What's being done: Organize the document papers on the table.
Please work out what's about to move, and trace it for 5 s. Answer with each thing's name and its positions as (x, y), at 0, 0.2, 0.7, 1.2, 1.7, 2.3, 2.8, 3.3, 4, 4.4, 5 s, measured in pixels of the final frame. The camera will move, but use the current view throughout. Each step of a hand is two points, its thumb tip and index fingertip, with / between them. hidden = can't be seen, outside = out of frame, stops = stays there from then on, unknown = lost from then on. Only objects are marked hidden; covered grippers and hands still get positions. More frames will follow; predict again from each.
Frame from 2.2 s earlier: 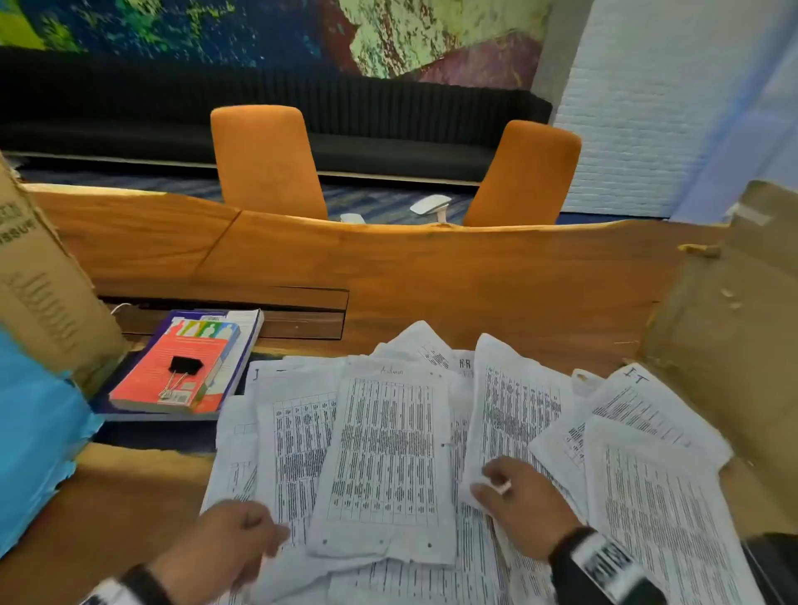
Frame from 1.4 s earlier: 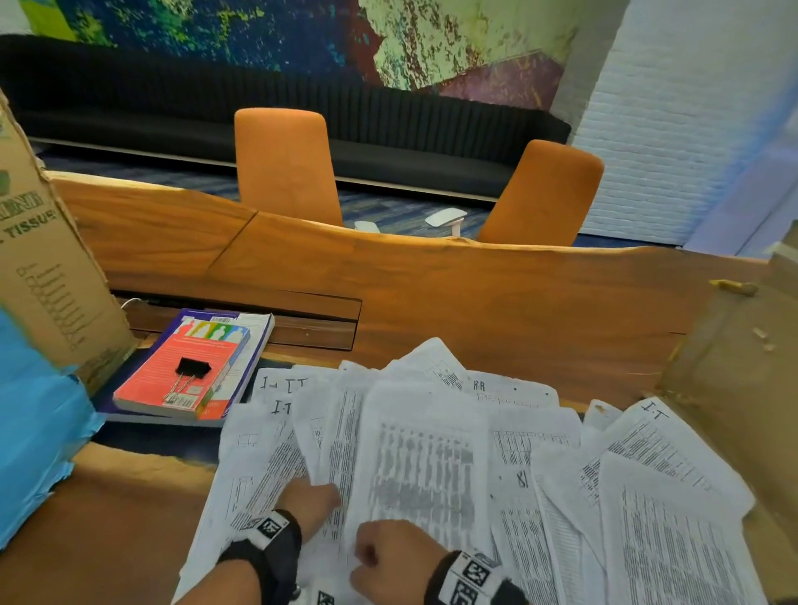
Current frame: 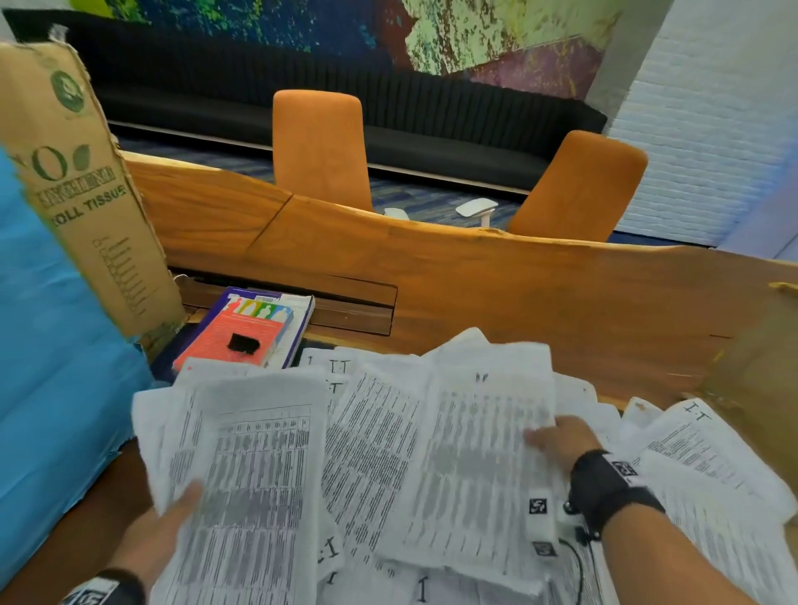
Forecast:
main stack of printed papers: (243, 493) (266, 497) (316, 453) (376, 510) (425, 483) (460, 435) (459, 420) (477, 386) (450, 424) (440, 437) (474, 490)
printed sheets marked HR: (474, 462) (471, 480) (482, 398) hidden hidden hidden hidden hidden hidden hidden hidden
left hand: (209, 484)/(191, 504) (222, 520)/(213, 512) (263, 450)/(276, 470) (331, 522)/(342, 514) (361, 508)/(381, 472) (415, 435)/(417, 414) (408, 373)/(416, 352) (385, 435)/(366, 421) (373, 435)/(370, 411) (348, 457)/(361, 428) (443, 426)/(448, 442)
right hand: (525, 422)/(541, 423) (524, 456)/(533, 447) (527, 404)/(513, 392) (418, 499)/(437, 492) (478, 471)/(494, 466) (510, 427)/(507, 403) (510, 386)/(516, 362) (541, 383)/(536, 365) (538, 457)/(528, 429) (528, 450)/(529, 439) (546, 444)/(545, 446)

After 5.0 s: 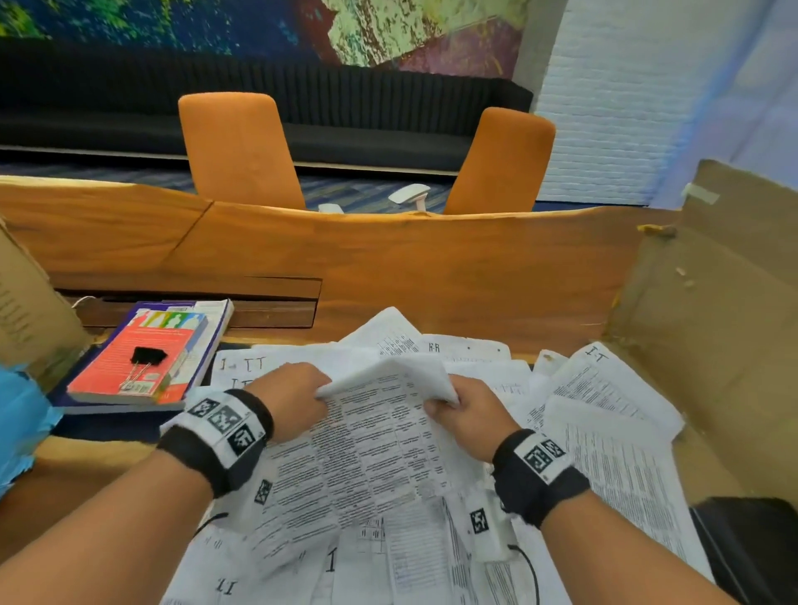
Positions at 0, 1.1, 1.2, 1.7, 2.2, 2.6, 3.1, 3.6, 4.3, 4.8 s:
main stack of printed papers: (355, 455) (268, 477) (261, 476) (250, 481) (248, 483) (245, 486) (252, 481) (298, 448) (320, 397) (303, 331)
bunch of printed table sheets: (617, 468) (521, 473) (510, 467) (502, 474) (529, 512) (555, 525) (539, 511) (401, 455) hidden hidden
left hand: (322, 401)/(323, 414) (221, 485)/(224, 478) (211, 493)/(214, 486) (198, 491)/(200, 482) (200, 485)/(202, 475) (192, 491)/(195, 478) (199, 488)/(202, 478) (255, 431)/(259, 418) (276, 395)/(274, 384) (255, 368)/(257, 334)
right hand: (425, 402)/(426, 404) (511, 417)/(522, 416) (529, 403)/(539, 400) (523, 398)/(523, 382) (499, 426)/(487, 425) (528, 431)/(522, 426) (525, 434)/(517, 421) (407, 349)/(412, 353) (367, 291)/(386, 252) (357, 317)/(351, 292)

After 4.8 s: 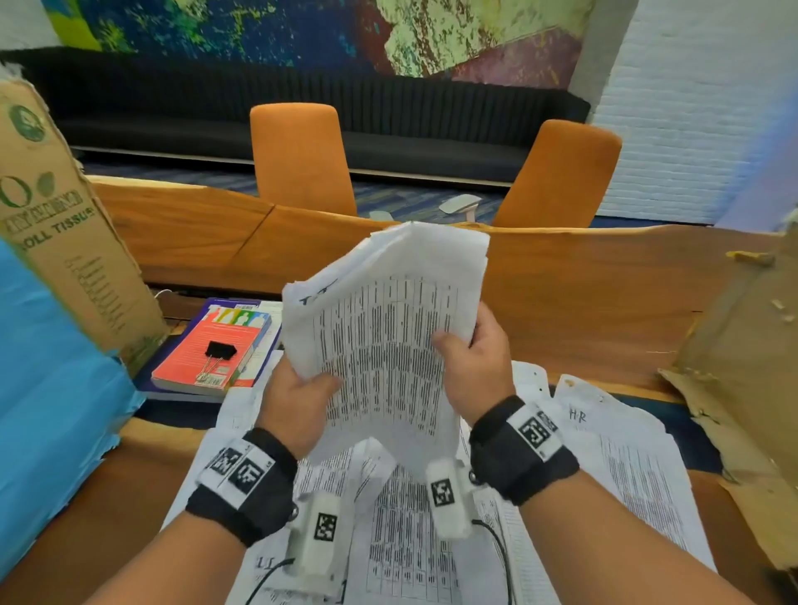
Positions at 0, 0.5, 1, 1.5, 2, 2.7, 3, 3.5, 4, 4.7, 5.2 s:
main stack of printed papers: (387, 343) (370, 364) (526, 431) (504, 489) (502, 496) (420, 498) (360, 506) (458, 499) (456, 505) stops
printed sheets marked IT: hidden hidden (300, 469) (255, 473) (291, 541) (304, 469) hidden hidden hidden hidden hidden
printed sheets marked Admin: hidden hidden hidden hidden hidden outside outside (249, 565) (251, 564) (287, 529) (269, 531)
left hand: (339, 375)/(342, 342) (316, 390)/(324, 379) (262, 477)/(226, 461) (183, 456)/(202, 456) (270, 511)/(263, 466) (255, 445)/(262, 447) (309, 482)/(295, 474) (224, 538)/(185, 527) (208, 528)/(189, 535) (263, 463)/(250, 451) (246, 461)/(246, 456)
right hand: (439, 333)/(438, 309) (407, 366)/(403, 351) (549, 455)/(550, 462) (530, 511)/(536, 512) (528, 512)/(539, 508) (427, 483)/(423, 472) (392, 473)/(395, 478) (490, 512)/(488, 499) (487, 518)/(491, 508) stops

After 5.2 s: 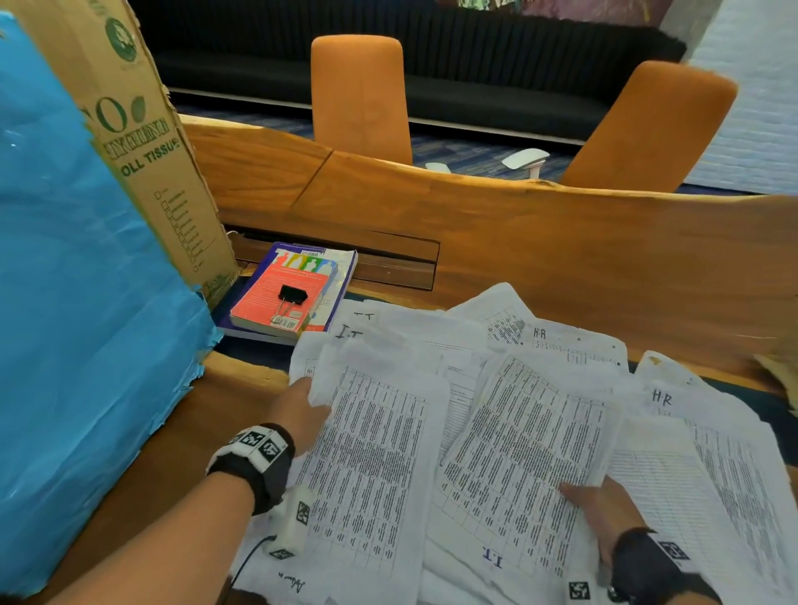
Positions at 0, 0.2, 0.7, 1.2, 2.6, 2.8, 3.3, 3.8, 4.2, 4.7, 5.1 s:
main stack of printed papers: (524, 468) (528, 454) (482, 444) (521, 399) (449, 434) (472, 344) (488, 332) (433, 453) (455, 377) (436, 376) (425, 360)
printed sheets marked Admin: (362, 472) (346, 438) (365, 367) (326, 327) hidden hidden hidden hidden hidden hidden hidden
left hand: (327, 403)/(326, 399) (312, 375)/(320, 370) (303, 323)/(311, 316) (280, 270)/(289, 268) (405, 409)/(407, 397) (413, 337)/(417, 299) (402, 375)/(379, 377) (345, 427)/(350, 414) (366, 381)/(357, 338) (353, 384)/(356, 364) (347, 359)/(343, 343)
right hand: (561, 487)/(563, 471) (571, 468)/(571, 451) (497, 440)/(498, 433) (556, 410)/(558, 396) (488, 420)/(490, 407) (517, 349)/(522, 329) (516, 365)/(515, 351) (532, 437)/(523, 436) (546, 407)/(551, 374) (517, 364)/(516, 297) (482, 328)/(473, 333)

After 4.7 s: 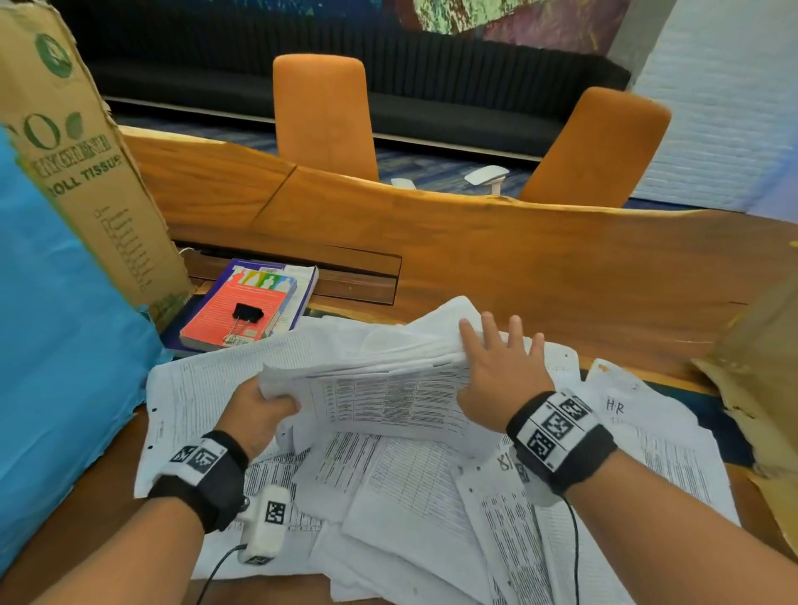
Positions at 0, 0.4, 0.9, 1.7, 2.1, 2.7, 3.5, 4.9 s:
main stack of printed papers: (387, 393) (376, 377) (400, 361) (397, 349) (402, 364) (346, 474) (345, 475) (371, 462)
sheets with dense fine print: (594, 489) (594, 489) (594, 489) (594, 489) (594, 489) (611, 535) (637, 557) (383, 469)
left hand: (304, 404)/(306, 384) (297, 378)/(294, 363) (360, 354)/(355, 335) (347, 310)/(350, 288) (355, 374)/(358, 366) (308, 462)/(302, 453) (306, 470)/(300, 465) (320, 399)/(333, 414)
right hand: (465, 378)/(463, 312) (430, 343)/(421, 349) (439, 388)/(437, 371) (448, 317)/(449, 299) (441, 365)/(434, 347) (555, 468)/(552, 429) (584, 476)/(576, 426) (390, 337)/(371, 333)

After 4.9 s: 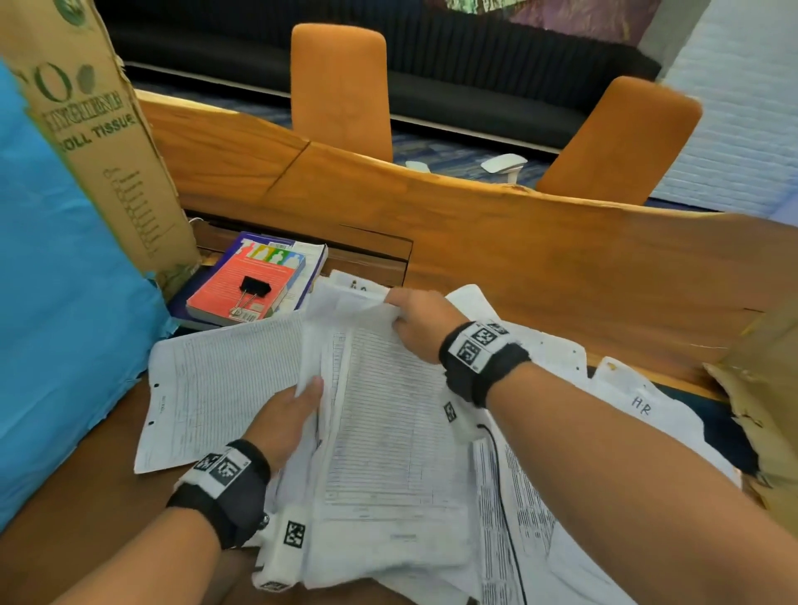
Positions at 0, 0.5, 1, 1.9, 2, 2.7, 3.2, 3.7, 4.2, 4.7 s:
main stack of printed papers: (374, 443) (369, 445) (418, 305) (430, 362) (425, 362) (428, 403) (405, 410) (504, 393) (519, 472) (514, 466)
hole-punched spreadsheet pages: (222, 389) (222, 389) (222, 389) (222, 389) (222, 389) (222, 389) (222, 389) (269, 385) (263, 404) (224, 325)
left hand: (326, 377)/(338, 392) (338, 443)/(337, 423) (363, 350)/(358, 319) (339, 357)/(342, 346) (341, 348)/(345, 338) (344, 391)/(351, 372) (329, 401)/(343, 387) (278, 349)/(273, 307) (271, 346)/(271, 327) (203, 260)/(222, 248)
right hand: (401, 319)/(381, 314) (410, 424)/(421, 415) (444, 356)/(447, 325) (530, 407)/(534, 388) (525, 407)/(531, 384) (529, 428)/(518, 408) (467, 395)/(458, 381) (545, 393)/(540, 387) (541, 509)/(548, 517) (541, 506)/(547, 508)

